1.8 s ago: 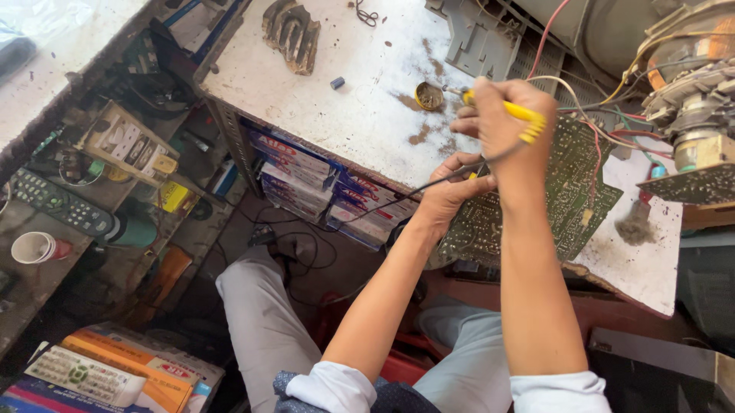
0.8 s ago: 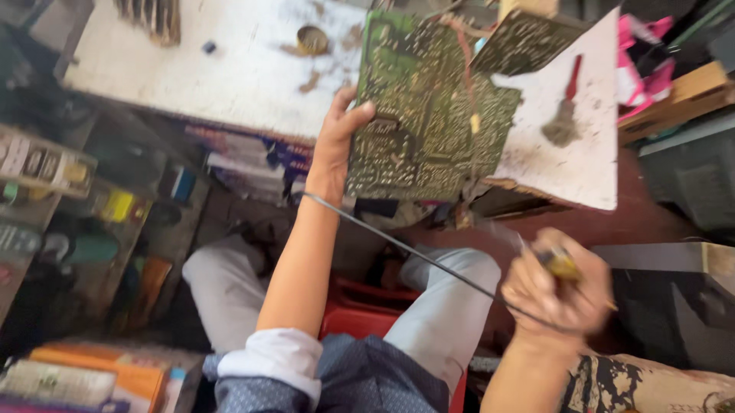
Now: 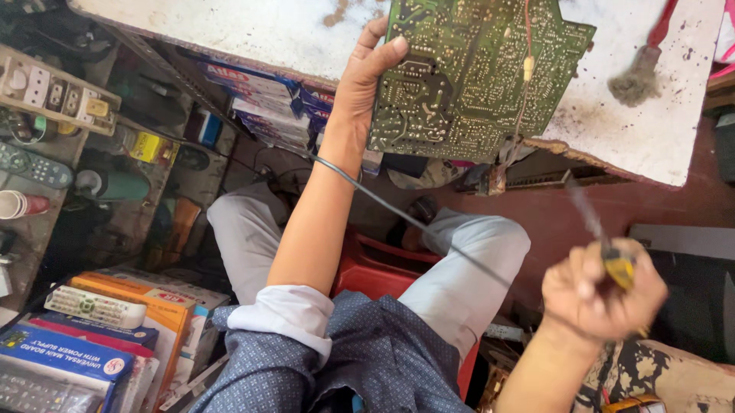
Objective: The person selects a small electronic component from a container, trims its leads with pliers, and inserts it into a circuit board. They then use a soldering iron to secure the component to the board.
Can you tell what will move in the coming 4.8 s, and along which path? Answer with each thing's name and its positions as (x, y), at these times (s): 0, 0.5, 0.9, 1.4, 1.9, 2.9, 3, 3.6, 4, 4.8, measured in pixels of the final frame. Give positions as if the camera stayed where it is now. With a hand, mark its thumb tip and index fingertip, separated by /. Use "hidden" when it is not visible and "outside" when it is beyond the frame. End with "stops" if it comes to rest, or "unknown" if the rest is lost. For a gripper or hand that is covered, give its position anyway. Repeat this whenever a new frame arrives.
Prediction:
yellow-handled soldering iron: (613, 262) (612, 222) (627, 232) (623, 257) (616, 311) (568, 117) (568, 119) (566, 122) (615, 114) (610, 113)
large green circuit board: (471, 71) (451, 73) (452, 73) (471, 62) (465, 54) (465, 54) (465, 54) (469, 53) (464, 56) (459, 59)
right hand: (653, 268)/(617, 264) (631, 229)/(618, 214) (652, 240)/(636, 228) (690, 406)/(654, 399) (654, 308)/(634, 307) (570, 126)/(577, 107) (568, 128)/(575, 109) (564, 131)/(575, 112) (609, 123)/(632, 110) (579, 132)/(579, 118)

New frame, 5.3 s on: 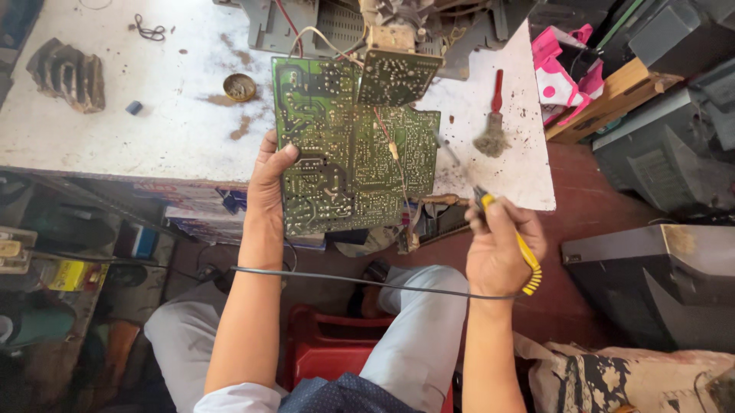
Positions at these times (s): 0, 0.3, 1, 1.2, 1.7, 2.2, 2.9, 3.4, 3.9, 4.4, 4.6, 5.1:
yellow-handled soldering iron: (486, 202) (481, 231) (483, 401) (462, 289) (413, 286) (400, 295) (527, 399) (330, 207) (267, 107) (258, 111) (267, 137) (518, 238)
large green circuit board: (353, 149) (354, 147) (368, 154) (366, 155) (364, 158) (366, 156) (358, 145) (372, 139) (379, 137) (382, 143) (378, 146) (360, 148)
left hand: (295, 150)/(288, 128) (296, 150)/(290, 127) (306, 149)/(298, 128) (306, 149)/(299, 128) (304, 150)/(297, 127) (302, 148)/(295, 125) (298, 147)/(290, 126) (312, 143)/(306, 121) (325, 142)/(320, 122) (318, 142)/(319, 126) (308, 142)/(309, 131) (301, 151)/(296, 131)
right hand: (496, 211)/(497, 204) (503, 231)/(489, 235) (521, 376)/(507, 364) (487, 307)/(479, 292) (420, 295)/(423, 285) (403, 305)/(408, 294) (526, 392)/(523, 398) (339, 211)/(340, 205) (240, 96)/(251, 104) (233, 97)/(245, 107) (268, 141)/(269, 132) (530, 249)/(516, 230)

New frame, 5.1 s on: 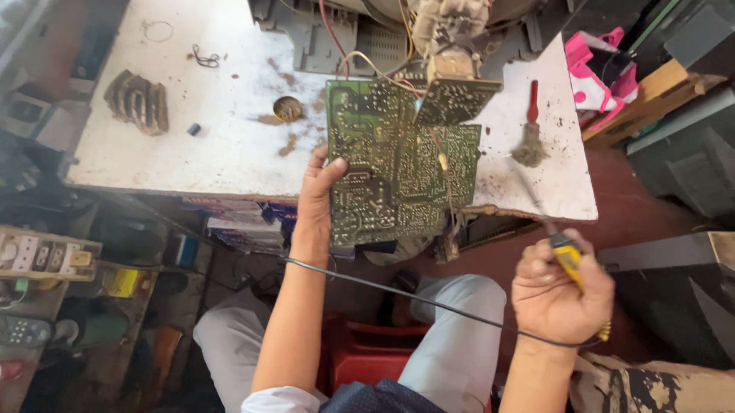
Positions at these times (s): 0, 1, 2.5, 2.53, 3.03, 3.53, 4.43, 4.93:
yellow-handled soldering iron: (564, 249) (444, 214) (447, 210) (446, 209) (452, 216) hidden hidden hidden
right hand: (577, 259)/(561, 241) (439, 220)/(448, 205) (439, 216)/(445, 202) (438, 216)/(445, 202) (449, 221)/(454, 208) (686, 391)/outside outside outside

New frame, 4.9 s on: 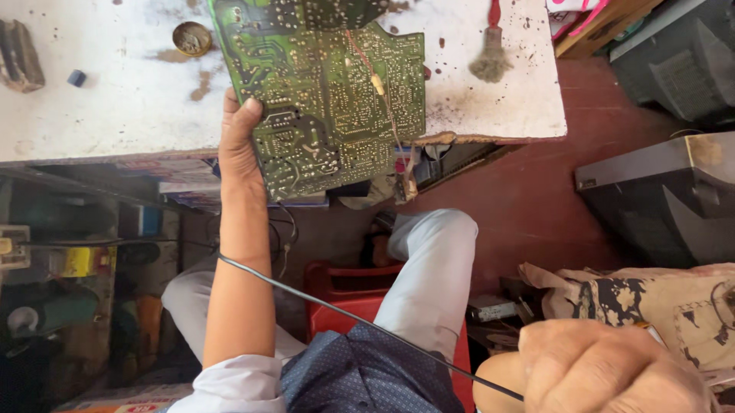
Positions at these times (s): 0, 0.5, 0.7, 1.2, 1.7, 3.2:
yellow-handled soldering iron: hidden (503, 219) (491, 210) (569, 359) (528, 365) (416, 215)
right hand: (643, 362)/(607, 401) (518, 226)/(515, 215) (500, 218)/(500, 206) (585, 343)/(578, 349) (559, 366)/(535, 365) (414, 224)/(418, 206)

